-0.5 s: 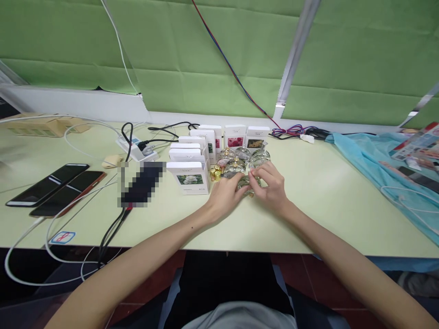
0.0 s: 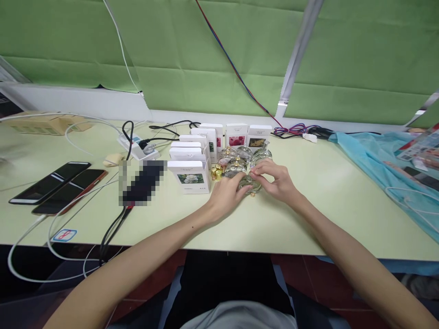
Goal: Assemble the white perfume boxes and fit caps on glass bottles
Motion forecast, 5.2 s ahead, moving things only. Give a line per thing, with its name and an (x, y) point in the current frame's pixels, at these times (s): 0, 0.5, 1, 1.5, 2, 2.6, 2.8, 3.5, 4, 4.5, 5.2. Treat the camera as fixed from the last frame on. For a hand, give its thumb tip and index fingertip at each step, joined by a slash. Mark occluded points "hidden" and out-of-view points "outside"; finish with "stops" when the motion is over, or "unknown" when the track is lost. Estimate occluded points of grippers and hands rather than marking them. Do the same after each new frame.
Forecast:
small silver cap: (252, 170) (252, 170) (251, 170) (265, 158) (274, 172) stops
small silver cap: hidden hidden hidden hidden hidden (226, 179) (226, 179) hidden hidden hidden (247, 182)
left hand: (250, 186)/(248, 179) (249, 186)/(248, 179) (249, 186)/(248, 181) (251, 186)/(247, 179) (251, 186)/(247, 178) (260, 203)/(251, 211) (261, 210)/(249, 219) (230, 181)/(233, 173) (223, 183)/(230, 175) (235, 180)/(236, 175) (246, 188)/(246, 173)
right hand: (253, 175)/(255, 179) (253, 175)/(254, 180) (254, 175)/(251, 175) (268, 162)/(265, 161) (278, 163)/(275, 164) (275, 166)/(272, 165) (275, 166)/(271, 165) (274, 164)/(272, 166) (272, 165)/(271, 167) (271, 164)/(270, 167) (247, 187)/(247, 180)

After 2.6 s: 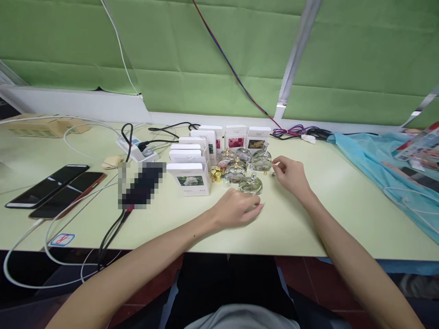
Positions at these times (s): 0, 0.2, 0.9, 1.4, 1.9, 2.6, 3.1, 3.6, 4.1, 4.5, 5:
small silver cap: (226, 181) (226, 181) hidden hidden hidden (247, 184) (250, 181) (253, 172) (254, 170) (252, 168) (252, 166)
left hand: (260, 204)/(251, 213) (262, 212)/(249, 221) (230, 183)/(233, 175) (224, 185)/(230, 176) (236, 182)/(236, 176) (247, 190)/(246, 174) (248, 189)/(248, 178) (252, 187)/(250, 178) stops
right hand: (275, 167)/(272, 167) (275, 167)/(271, 167) (274, 165)/(272, 167) (272, 166)/(271, 168) (271, 165)/(270, 169) (247, 189)/(247, 182) (250, 184)/(250, 182) (258, 173)/(258, 171) (258, 170)/(257, 170) (257, 170)/(253, 167) (255, 170)/(251, 167)

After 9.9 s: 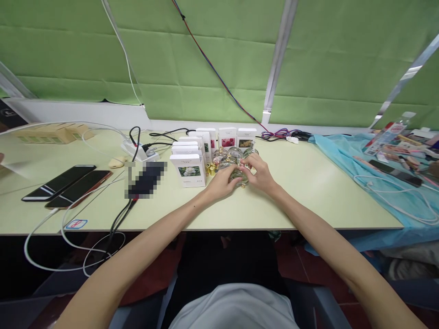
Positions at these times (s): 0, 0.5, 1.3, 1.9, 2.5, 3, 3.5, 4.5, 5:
round glass perfume bottle: (239, 175) (239, 175) (242, 175) (251, 174) (256, 172) (271, 157) stops
small silver cap: (240, 163) (240, 163) hidden hidden hidden (274, 147) (271, 149) stops
right hand: (240, 167)/(242, 168) (238, 167)/(245, 168) (237, 173)/(239, 167) (247, 173)/(249, 163) (255, 174)/(256, 164) (268, 156)/(273, 144) (266, 158)/(270, 148) (264, 159)/(266, 150) (268, 151)/(274, 141)

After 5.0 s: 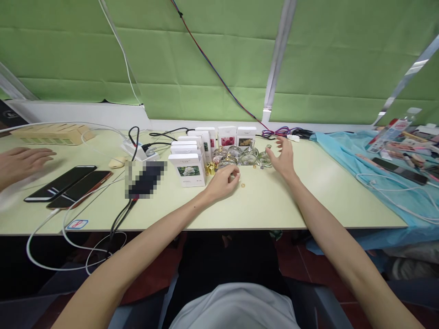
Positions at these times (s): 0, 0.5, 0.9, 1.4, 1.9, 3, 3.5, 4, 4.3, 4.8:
round glass perfume bottle: (250, 156) (250, 156) (250, 156) (248, 159) (247, 162) (244, 170) (239, 172) stops
left hand: (238, 176)/(239, 176) (241, 177)/(239, 177) (244, 186)/(243, 187) (233, 184)/(235, 185) (230, 180)/(232, 186) (243, 179)/(234, 176) (242, 178)/(234, 174) (245, 178)/(233, 183) (243, 182)/(239, 185) (244, 181)/(239, 177)
right hand: (268, 150)/(274, 139) (253, 156)/(252, 146) (251, 161)/(251, 147) (249, 162)/(248, 151) (249, 164)/(248, 154) (249, 174)/(247, 164) (245, 177)/(243, 167) (245, 177)/(243, 167) (245, 181)/(240, 167) (244, 182)/(238, 168)

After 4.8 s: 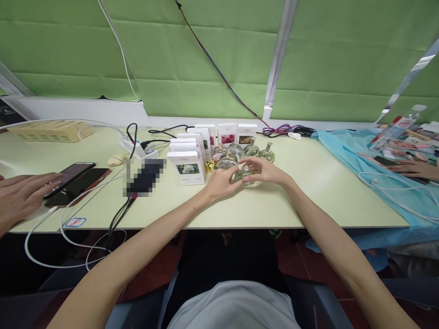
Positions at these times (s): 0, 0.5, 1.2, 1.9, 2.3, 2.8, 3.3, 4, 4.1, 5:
small silver cap: hidden (262, 164) (262, 164) (263, 164) (260, 164) (245, 156) (241, 160) (241, 160) stops
right hand: (244, 180)/(238, 166) (258, 152)/(259, 158) (265, 165)/(262, 166) (263, 168)/(264, 170) (260, 165)/(262, 168) (246, 156)/(244, 160) (243, 160)/(242, 162) (242, 161)/(242, 165) (242, 162)/(242, 165) (241, 165)/(244, 169)

